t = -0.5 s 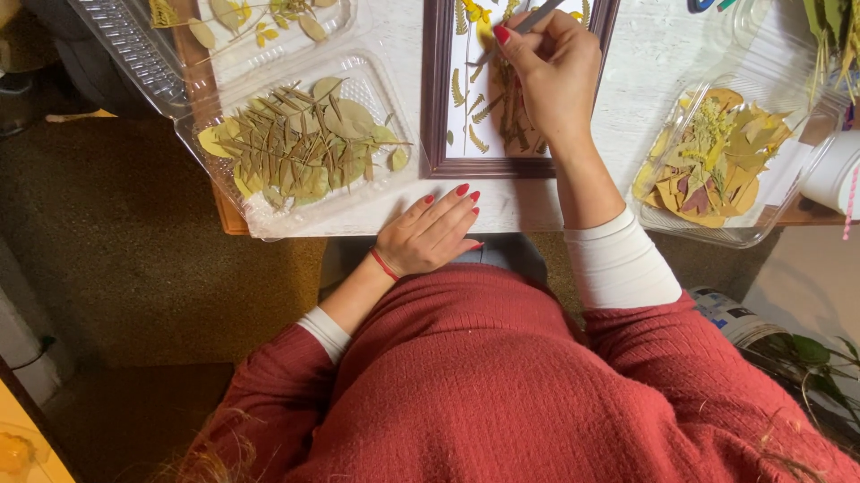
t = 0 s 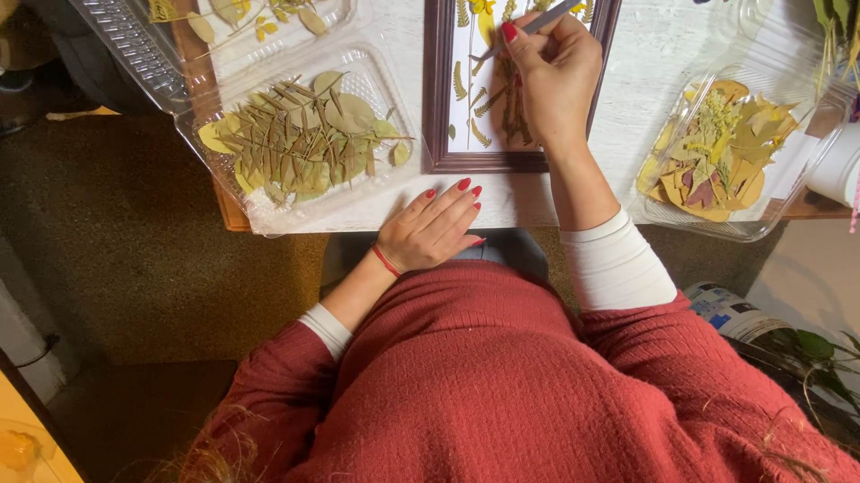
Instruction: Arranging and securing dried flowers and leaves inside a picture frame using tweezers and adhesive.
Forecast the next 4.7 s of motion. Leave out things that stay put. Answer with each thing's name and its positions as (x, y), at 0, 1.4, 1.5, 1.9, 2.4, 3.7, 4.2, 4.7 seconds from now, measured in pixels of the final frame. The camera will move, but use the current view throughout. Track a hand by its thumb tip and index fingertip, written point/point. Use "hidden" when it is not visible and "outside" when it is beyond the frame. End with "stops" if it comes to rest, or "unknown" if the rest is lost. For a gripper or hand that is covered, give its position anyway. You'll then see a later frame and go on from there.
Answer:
grey metal tweezers: (532, 26) (524, 31) (526, 30) (580, 27) outside (857, 192) outside hidden
left hand: (480, 238)/(474, 204) (491, 235)/(471, 161) (491, 235)/(471, 160) (491, 234)/(474, 158) (494, 236)/(488, 170) (487, 227)/(475, 199) (485, 240)/(455, 213) (461, 243)/(473, 232)
right hand: (509, 28)/(514, 30) (508, 32)/(511, 36) (509, 30)/(511, 34) (599, 17)/(600, 26) outside (856, 187)/(831, 187) outside outside

